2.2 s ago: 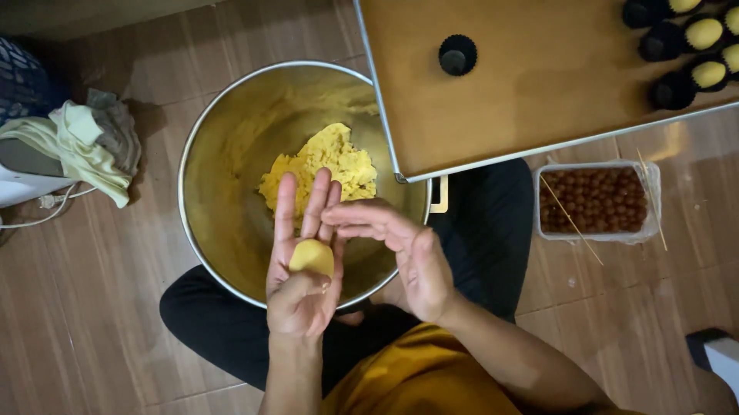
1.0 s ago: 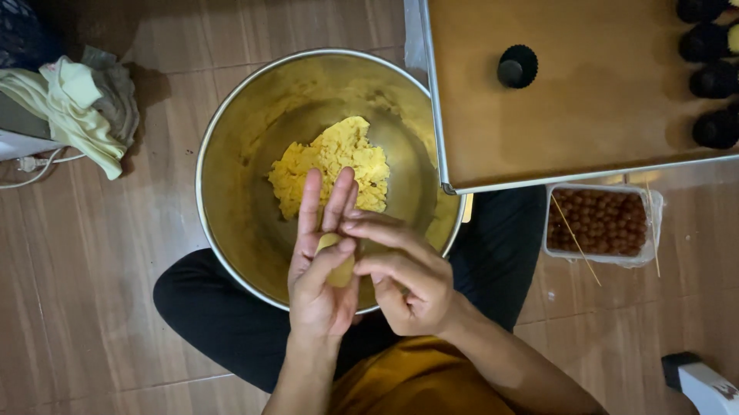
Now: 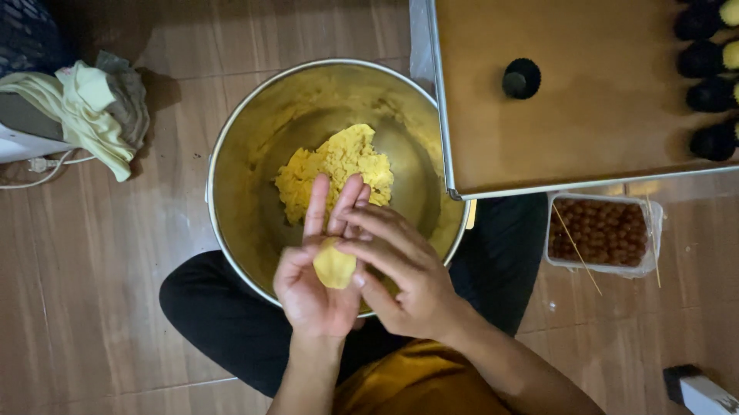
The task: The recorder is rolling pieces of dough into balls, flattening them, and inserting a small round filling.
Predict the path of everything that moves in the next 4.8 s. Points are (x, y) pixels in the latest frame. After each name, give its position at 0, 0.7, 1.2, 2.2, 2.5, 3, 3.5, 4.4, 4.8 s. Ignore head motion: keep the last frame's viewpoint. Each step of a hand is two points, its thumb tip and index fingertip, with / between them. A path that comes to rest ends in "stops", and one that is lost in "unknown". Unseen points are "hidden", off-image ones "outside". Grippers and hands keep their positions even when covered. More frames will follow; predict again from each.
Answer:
left hand: (300, 243)/(324, 179) (315, 231)/(342, 180) (316, 229)/(344, 186) (315, 230)/(340, 198) stops
right hand: (357, 272)/(340, 244) (381, 223)/(368, 196) (382, 226)/(367, 199) (377, 227)/(362, 208) stops

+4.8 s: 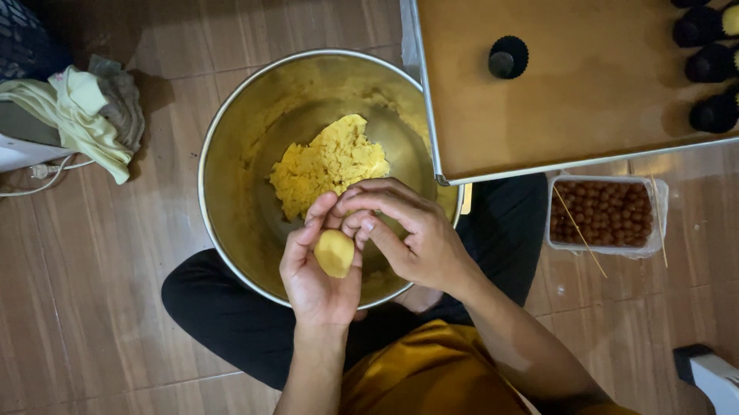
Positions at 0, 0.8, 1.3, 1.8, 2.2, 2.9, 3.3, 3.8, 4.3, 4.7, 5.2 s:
thin wooden skewer: (580, 232) (580, 232) (580, 232) (580, 232) (580, 232) (580, 232) (580, 232) (580, 232) (568, 232) (574, 229) (587, 272)
left hand: (308, 226)/(330, 198) (308, 225)/(329, 198) (298, 219)/(327, 198) (303, 222)/(327, 198) (304, 223)/(327, 199) (297, 221)/(329, 191) (285, 232)/(314, 181) (294, 219)/(319, 192) (285, 216)/(308, 192) (292, 215)/(313, 193) (283, 221)/(305, 187)
right hand: (366, 223)/(350, 205) (364, 221)/(349, 206) (362, 221)/(348, 203) (360, 220)/(346, 203) (360, 220)/(347, 203) (362, 218)/(347, 202) (374, 233)/(362, 213) (602, 234)/(618, 225) (571, 241)/(584, 227) (581, 238)/(580, 227) (624, 306)/(630, 298)

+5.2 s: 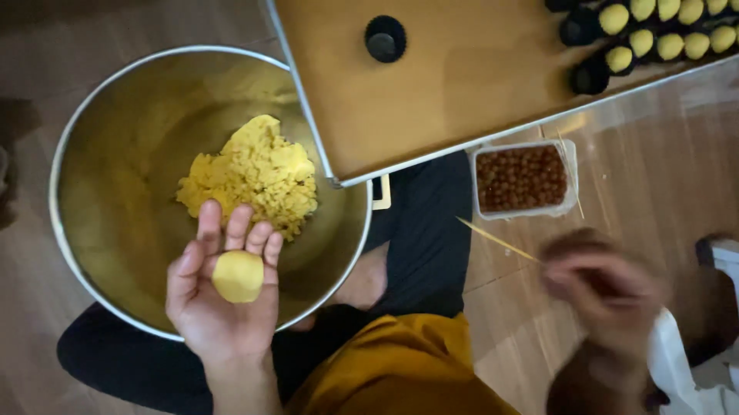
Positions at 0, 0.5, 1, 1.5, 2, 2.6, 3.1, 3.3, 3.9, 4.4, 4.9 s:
flattened piece of yellow dough: (238, 277) (226, 285) (255, 295) (244, 285) (239, 283) (237, 281) (245, 279) stops
thin wooden skewer: (514, 249) (345, 228) (346, 238) (349, 239) (338, 248) (404, 231) (518, 190) (517, 194) (524, 193) stops
left hand: (186, 251)/(208, 209) (176, 258)/(196, 230) (216, 259)/(273, 249) (206, 256)/(245, 239) (197, 255)/(226, 238) (195, 256)/(217, 243) stops
right hand: (548, 276)/(552, 268) (383, 246)/(360, 229) (364, 249)/(353, 234) (371, 253)/(359, 240) (378, 260)/(365, 249) (448, 242)/(438, 231) (543, 204)/(542, 193) (538, 204)/(537, 195) (548, 200)/(543, 194) (547, 207)/(542, 200) (543, 207)/(540, 200)

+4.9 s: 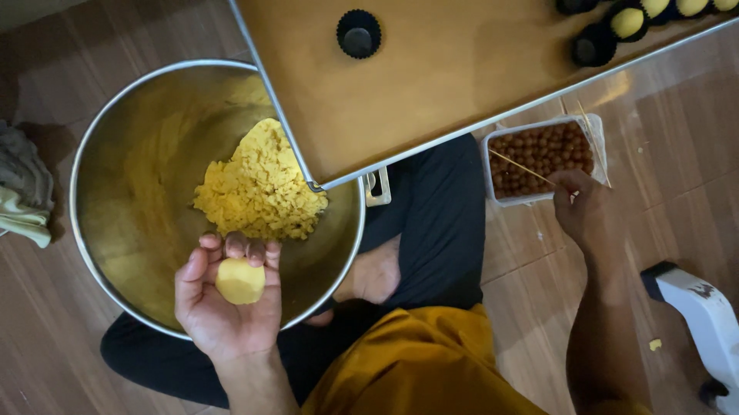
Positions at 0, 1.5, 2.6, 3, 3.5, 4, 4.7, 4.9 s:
flattened piece of yellow dough: (240, 280) (242, 279) (248, 271) (250, 268) (249, 266) (246, 269) (236, 282) (237, 281)
thin wooden skewer: (537, 175) (534, 177) (554, 167) (557, 172) (557, 175) (548, 169) (358, 252) (334, 264)
small brown filling ball: hidden hidden hidden hidden (511, 159) (503, 149) (281, 260) (270, 263)
left hand: (194, 256)/(209, 246) (195, 256)/(212, 244) (202, 249)/(220, 243) (203, 242)/(223, 237) (203, 242)/(222, 236) (199, 247)/(216, 240) (192, 286)/(209, 188) (244, 282)/(208, 188)
right hand: (559, 184)/(555, 178) (555, 182)/(550, 177) (575, 174)/(576, 166) (575, 177)/(572, 170) (574, 177)/(574, 173) (563, 172)/(559, 167) (401, 254)/(389, 246) (367, 260)/(347, 255)

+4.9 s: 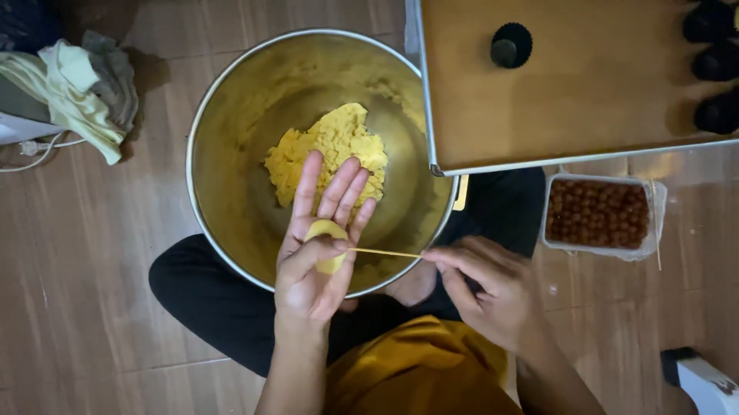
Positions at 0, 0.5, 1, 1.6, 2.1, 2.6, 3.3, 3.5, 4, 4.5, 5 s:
thin wooden skewer: (413, 256) (533, 223) (586, 233) (585, 239) stops
small brown filling ball: (343, 240) (317, 239) (320, 249) (320, 245) (320, 244) (325, 241) (323, 244) (324, 244) (324, 242) (326, 240) (325, 236)
left hand: (338, 249)/(318, 153) (321, 247)/(304, 159) (321, 237)/(315, 168) (297, 222)/(315, 169) (296, 215)/(317, 166) (298, 209)/(321, 163) (296, 213)/(319, 167) (298, 215)/(321, 169) (299, 213)/(323, 173) (301, 213)/(320, 181) (299, 208)/(318, 180)
right hand: (444, 261)/(430, 250) (579, 251)/(575, 242) (603, 251)/(605, 247) (489, 210)/(484, 199) (405, 200)/(400, 176) (372, 192)/(354, 137) (379, 202)/(358, 174) (381, 202)/(359, 178) (380, 202)/(359, 182) (375, 198)/(355, 181) (372, 193)/(356, 178)

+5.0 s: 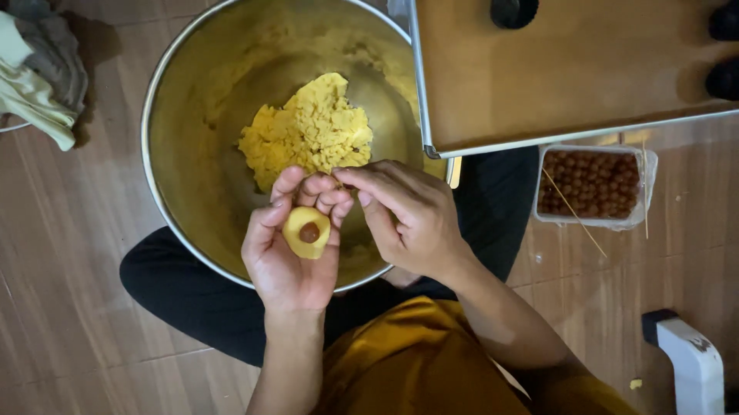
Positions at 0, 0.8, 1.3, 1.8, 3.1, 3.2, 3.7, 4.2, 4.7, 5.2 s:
flattened piece of yellow dough: (307, 233) (305, 231) (304, 231) (305, 229) (307, 264) (303, 264) (310, 257) (293, 259) (285, 251) (288, 258)
small brown filling ball: (308, 232) (307, 231) (307, 232) (307, 229) (310, 266) (306, 264) (304, 262) (301, 260) hidden hidden
left hand: (276, 205)/(296, 171) (275, 204)/(295, 173) (275, 204)/(294, 176) (277, 204)/(296, 175) (235, 251)/(266, 139) (268, 265)/(253, 132) (318, 268)/(259, 128) (252, 245)/(284, 137) (243, 199)/(295, 138) (206, 212)/(273, 131)
right hand: (359, 186)/(340, 170) (355, 187)/(339, 171) (357, 188)/(338, 171) (357, 187)/(339, 170) (364, 238)/(349, 166) (350, 255)/(336, 188) (338, 263)/(310, 219) (323, 257)/(297, 225) (307, 275)/(296, 270) (303, 271)/(282, 241)

